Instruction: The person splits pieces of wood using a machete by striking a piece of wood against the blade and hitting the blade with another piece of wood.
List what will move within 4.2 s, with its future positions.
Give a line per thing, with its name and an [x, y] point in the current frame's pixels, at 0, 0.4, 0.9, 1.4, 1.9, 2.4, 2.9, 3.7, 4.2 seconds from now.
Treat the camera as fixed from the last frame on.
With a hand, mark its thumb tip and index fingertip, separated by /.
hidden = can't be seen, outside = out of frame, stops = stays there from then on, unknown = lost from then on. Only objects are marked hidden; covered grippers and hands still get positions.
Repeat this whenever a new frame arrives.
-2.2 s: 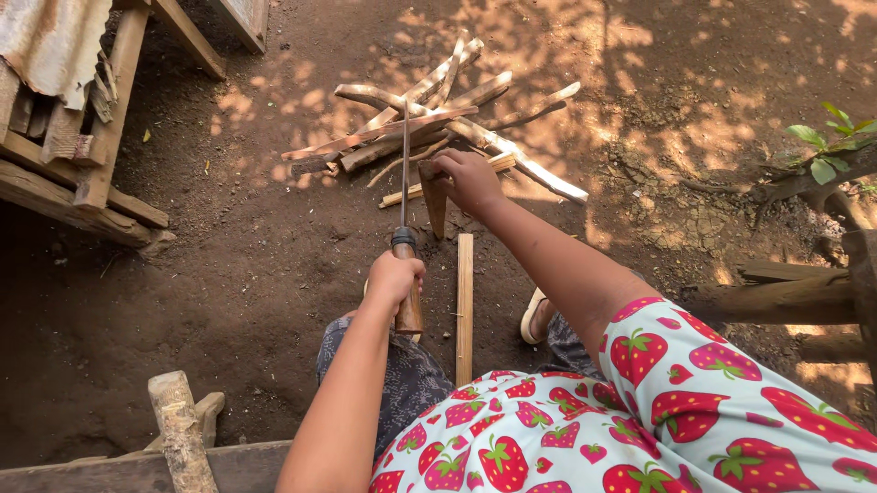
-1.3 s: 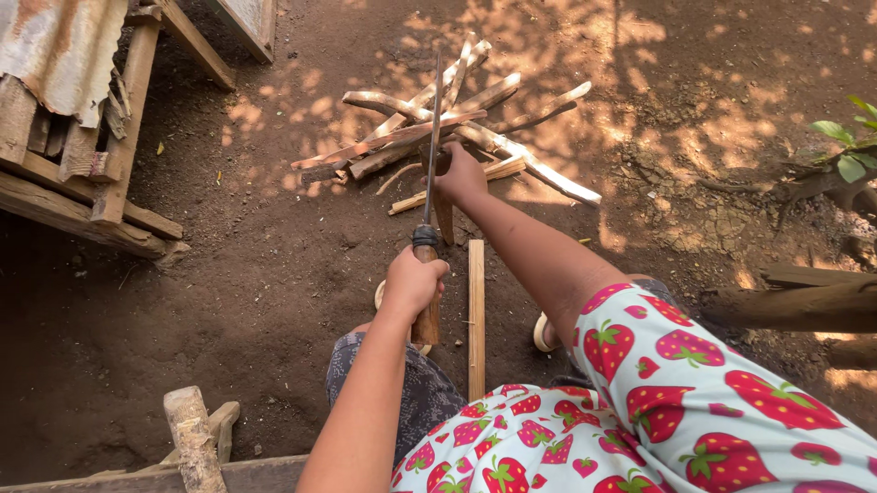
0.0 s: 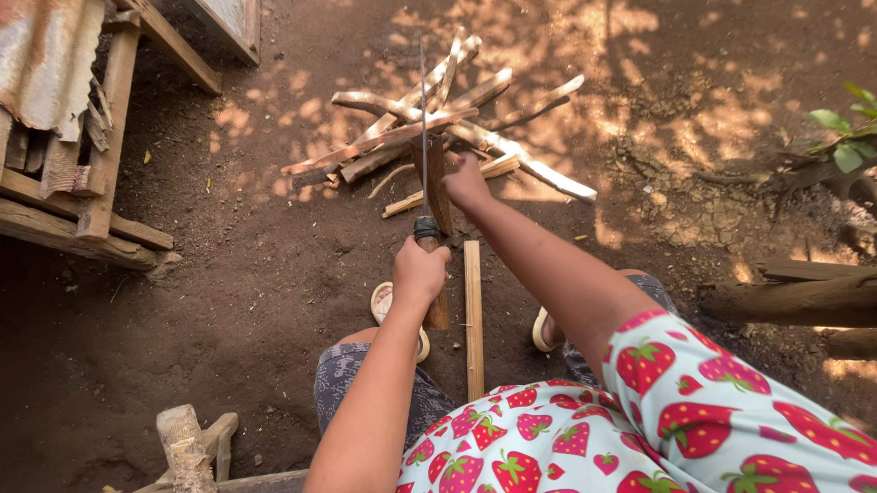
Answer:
machete with wooden handle: [426, 199] [453, 182] [462, 175] [447, 180] [474, 166] [472, 163] [468, 181] [498, 168] [477, 167]
brown squared piece of wood: [434, 186] [442, 180] [444, 188] [435, 201] [443, 204] [439, 202] [440, 204] [459, 192] [452, 193]
thick round log with bark: [186, 455] [186, 455] [186, 455] [186, 455] [186, 455] [186, 455] [225, 394] [384, 242] [396, 286]
left hand: [442, 253]/[432, 251] [473, 222]/[462, 227] [486, 221]/[460, 206] [473, 190]/[438, 186] [292, 278]/[272, 277] outside [253, 407]/[223, 418] [413, 224]/[383, 227] [422, 247]/[396, 253]
right hand: [447, 179]/[459, 157] [453, 215]/[450, 235] [468, 196]/[454, 219] [462, 209]/[455, 232] [480, 199]/[491, 212] [474, 206]/[490, 211] [474, 233]/[487, 234] [500, 223]/[509, 222] [477, 220]/[484, 220]

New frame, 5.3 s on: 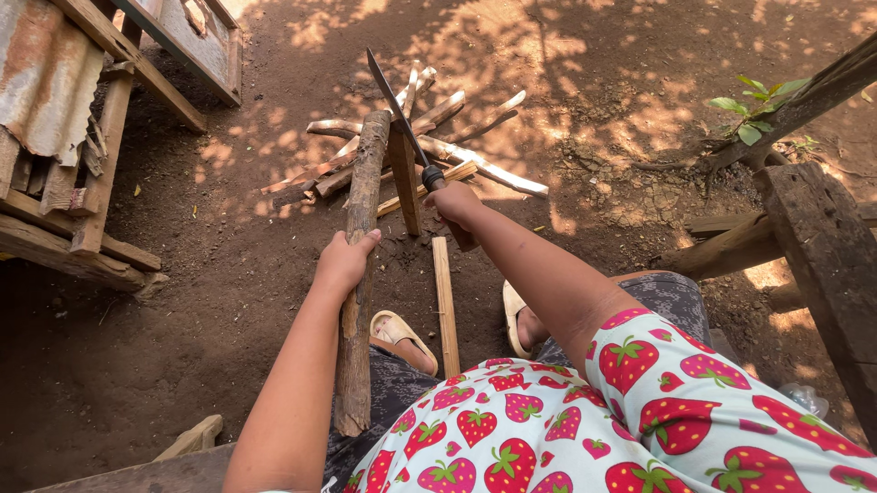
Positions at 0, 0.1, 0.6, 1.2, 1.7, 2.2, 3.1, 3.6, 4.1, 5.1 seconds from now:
thick round log with bark: [358, 266] [358, 268] [372, 272] [378, 267] [373, 284] [375, 272] [374, 274] [375, 273] [376, 274] [261, 44]
left hand: [377, 232]/[354, 244] [378, 231]/[352, 242] [392, 228]/[364, 239] [398, 231]/[368, 237] [392, 240]/[369, 254] [395, 235]/[365, 242] [393, 239]/[367, 248] [392, 238]/[368, 248] [393, 237]/[372, 249] [293, 68]/[265, 42]
right hand: [426, 203]/[437, 206] [424, 204]/[436, 208] [430, 198]/[438, 205] [429, 207]/[444, 209] [429, 206]/[441, 207] [426, 211]/[439, 212] [424, 203]/[438, 203] [424, 202]/[434, 206] [420, 205]/[433, 208] [458, 215]/[466, 213]

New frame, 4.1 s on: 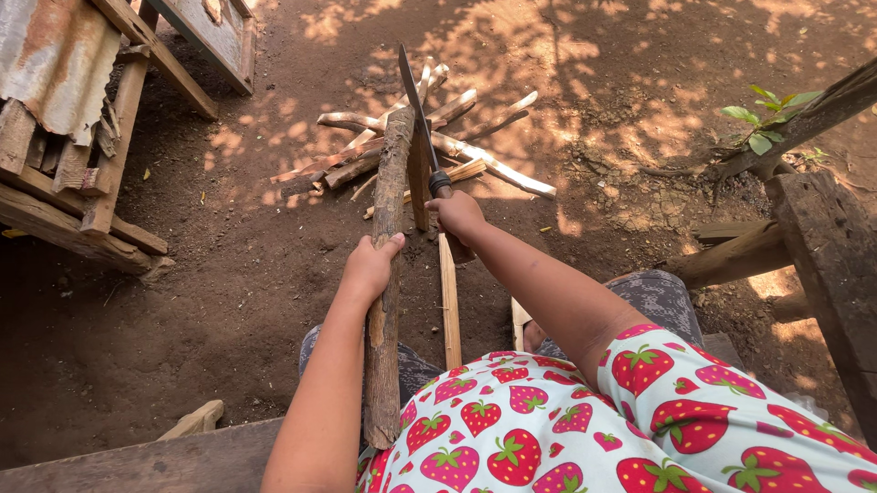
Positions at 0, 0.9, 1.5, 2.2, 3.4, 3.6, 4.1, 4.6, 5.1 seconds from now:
machete with wooden handle: [432, 157] [443, 167] [426, 161] [440, 164] [423, 175] [425, 176] [427, 187] [432, 181] [444, 187]
brown squared piece of wood: [418, 179] [413, 179] [407, 167] [405, 173] [395, 182] [397, 171] [401, 174] [404, 166] [400, 193]
thick round log with bark: [385, 271] [284, 42] [333, 56] [303, 33] [334, 164] [325, 112] [386, 202] [400, 233] [309, 122]
left hand: [401, 235]/[379, 247] [310, 63]/[284, 36] [339, 115]/[311, 74] [322, 68]/[294, 39] [330, 203]/[315, 174] [327, 154]/[301, 136] [373, 240]/[356, 222] [401, 270]/[400, 266] [357, 162]/[326, 145]
right hand: [427, 204]/[441, 208] [465, 216]/[473, 214] [443, 220]/[446, 215] [465, 216]/[472, 214] [454, 223]/[460, 224] [448, 218]/[452, 220] [448, 233]/[457, 235] [460, 226]/[467, 229] [485, 223]/[492, 218]

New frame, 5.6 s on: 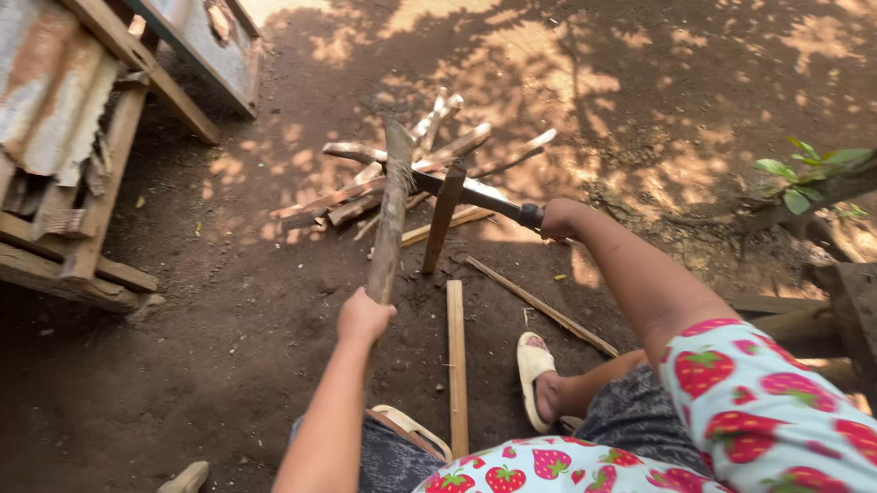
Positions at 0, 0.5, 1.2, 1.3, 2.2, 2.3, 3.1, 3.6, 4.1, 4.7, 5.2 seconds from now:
machete with wooden handle: [493, 204] [486, 197] [468, 193] [468, 195] [449, 217] [454, 232] [470, 231] [467, 219] [478, 230] [461, 224] [458, 221]
brown squared piece of wood: [443, 219] [439, 209] [433, 195] [431, 196] [413, 196] [418, 199] [428, 206] [432, 202] [451, 209] [425, 195] [426, 190]
thick round log with bark: [384, 260] [304, 119] [379, 124] [372, 134] [416, 244] [431, 246] [393, 221] [311, 125] [408, 261] [403, 258] [364, 171]
left hand: [394, 305]/[372, 290] [367, 178]/[360, 190] [421, 167]/[406, 157] [413, 193]/[395, 183] [417, 289]/[407, 278] [423, 303]/[417, 300] [394, 264]/[373, 245] [337, 154]/[312, 128] [419, 295]/[395, 278] [419, 288]/[397, 278] [395, 222]/[369, 200]
right hand: [550, 236]/[550, 230] [536, 226]/[539, 222] [516, 223]/[519, 221] [511, 223]/[512, 224] [488, 257]/[489, 257] [488, 267]/[489, 264] [511, 261]/[510, 256] [515, 256]/[519, 256] [527, 256]/[531, 257] [503, 250]/[509, 249] [500, 254]/[503, 258]

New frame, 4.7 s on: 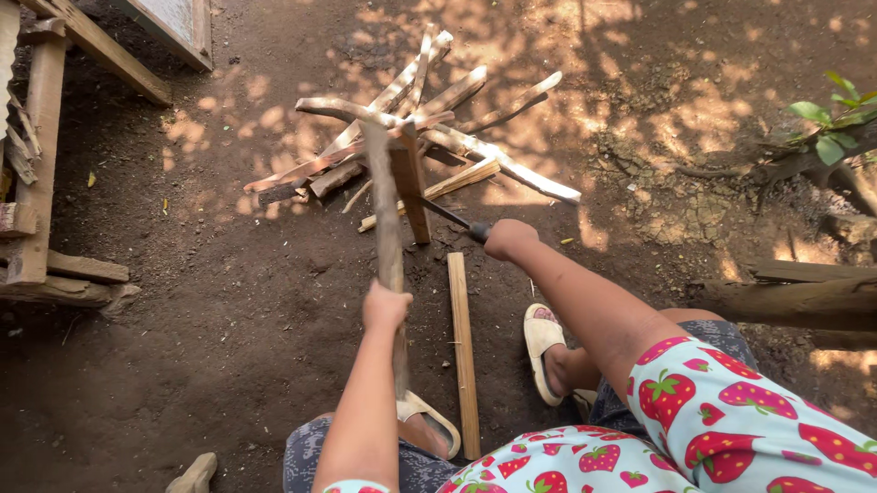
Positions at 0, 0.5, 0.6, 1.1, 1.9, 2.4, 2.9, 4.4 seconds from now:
machete with wooden handle: [451, 216] [448, 212] [444, 215] [455, 240] [455, 214] [449, 216] [447, 242] [458, 235]
brown squared piece of wood: [411, 185] [412, 178] [408, 179] [402, 180] [414, 175] [413, 160] [417, 207] [432, 191]
thick round log with bark: [389, 257] [341, 177] [357, 172] [430, 268] [383, 150] [418, 218] [429, 282] [335, 196]
left hand: [408, 291]/[384, 279] [381, 236]/[349, 210] [401, 233]/[377, 211] [428, 313]/[418, 298] [416, 207]/[404, 193] [421, 268]/[402, 248] [425, 323]/[405, 310] [348, 270]/[324, 249]
right hand: [497, 245]/[503, 242] [493, 248]/[496, 251] [489, 250]/[492, 249] [485, 282]/[487, 270] [505, 253]/[504, 244] [508, 268]/[508, 256] [510, 291]/[503, 275] [513, 281]/[513, 273]

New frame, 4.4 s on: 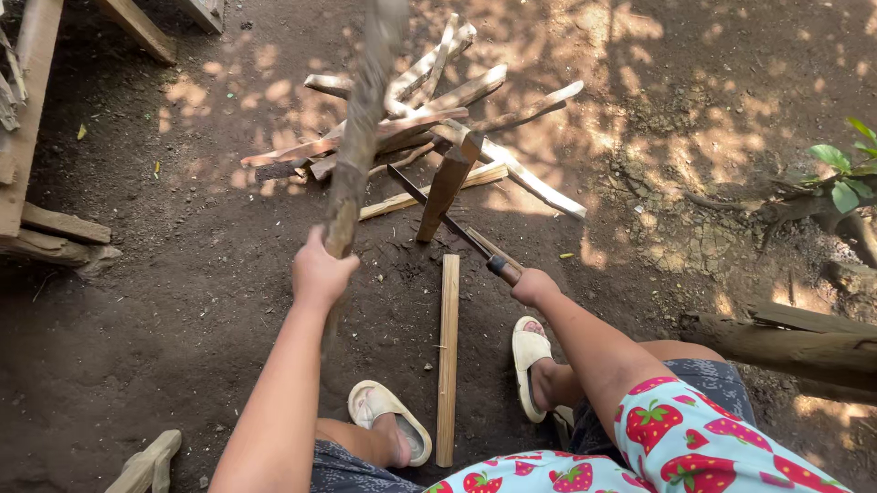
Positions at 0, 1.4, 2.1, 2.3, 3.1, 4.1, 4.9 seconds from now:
machete with wooden handle: [466, 237] [468, 240] [462, 242] [462, 242] [472, 257] [365, 308] [268, 429]
brown squared piece of wood: [445, 189] [462, 195] [445, 175] [445, 162] [425, 171] [304, 174] [73, 413]
thick round log with bark: [348, 185] [333, 176] [374, 266] [354, 233] [360, 329] outside outside
left hand: [354, 263]/[331, 238] [346, 229]/[321, 207] [387, 300]/[363, 285] [376, 289]/[347, 268] [391, 348]/[379, 337] outside outside
right hand: [517, 291]/[518, 282] [521, 282]/[525, 278] [505, 284]/[510, 283] [498, 290]/[504, 291] [519, 313]/[525, 301] [431, 375]/[446, 345] [385, 448]/[385, 407]

